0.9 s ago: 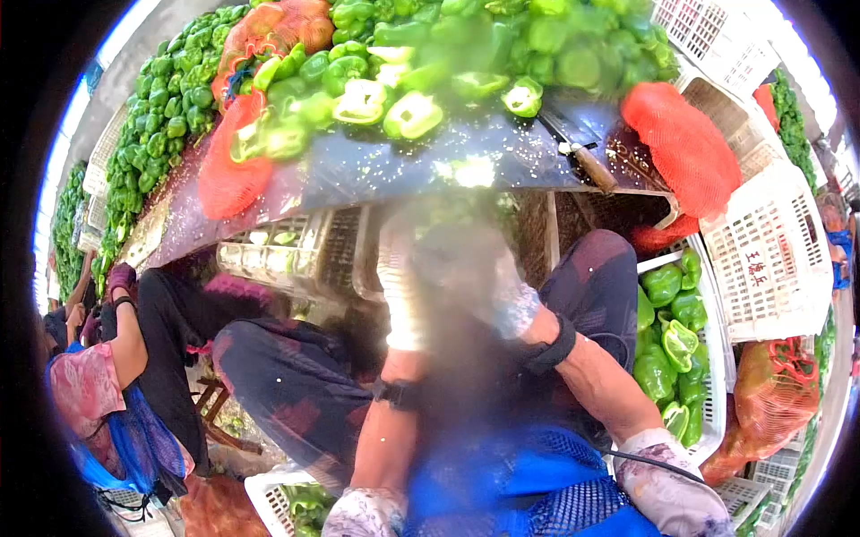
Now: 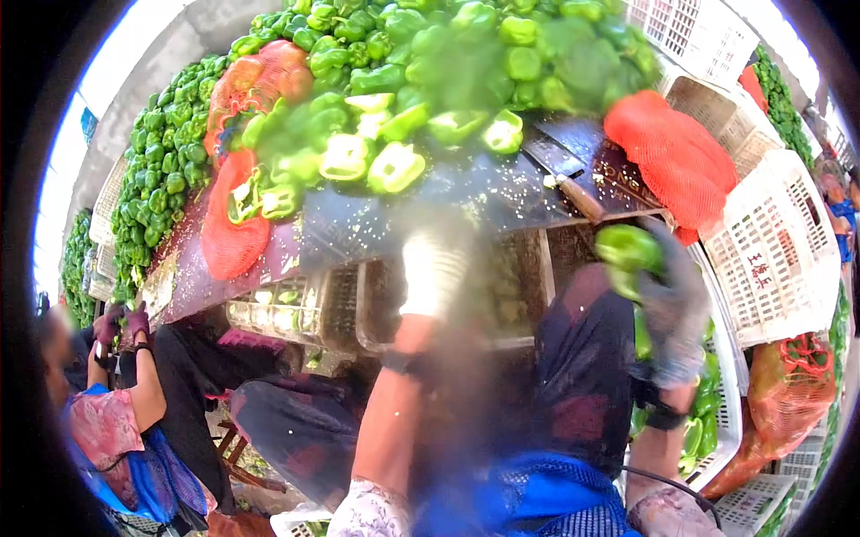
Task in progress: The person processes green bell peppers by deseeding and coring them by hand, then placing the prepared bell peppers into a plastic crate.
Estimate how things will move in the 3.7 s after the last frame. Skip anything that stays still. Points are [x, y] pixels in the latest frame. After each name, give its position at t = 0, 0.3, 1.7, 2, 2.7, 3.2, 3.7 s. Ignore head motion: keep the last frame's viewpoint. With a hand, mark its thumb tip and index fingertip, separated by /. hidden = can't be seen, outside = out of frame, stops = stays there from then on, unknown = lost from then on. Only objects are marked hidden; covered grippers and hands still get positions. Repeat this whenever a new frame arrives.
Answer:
cored green bell pepper: [628, 256] [668, 296] [650, 339] [650, 339] [650, 339] [650, 339] hidden
cut-open green bell pepper: [395, 168] [395, 168] [388, 314] [406, 302] [398, 323] [422, 279] [681, 267]
left hand: [455, 227]/[450, 215] [391, 167]/[367, 169] [340, 295]/[372, 270] [388, 302]/[393, 276] [345, 309]/[385, 275] [362, 301]/[346, 262] [464, 149]/[456, 128]
right hand: [639, 274]/[651, 229] [681, 306]/[692, 278] [438, 290]/[430, 257] [413, 336]/[408, 315] [448, 288]/[450, 256] [444, 322]/[438, 261] [681, 290]/[703, 244]

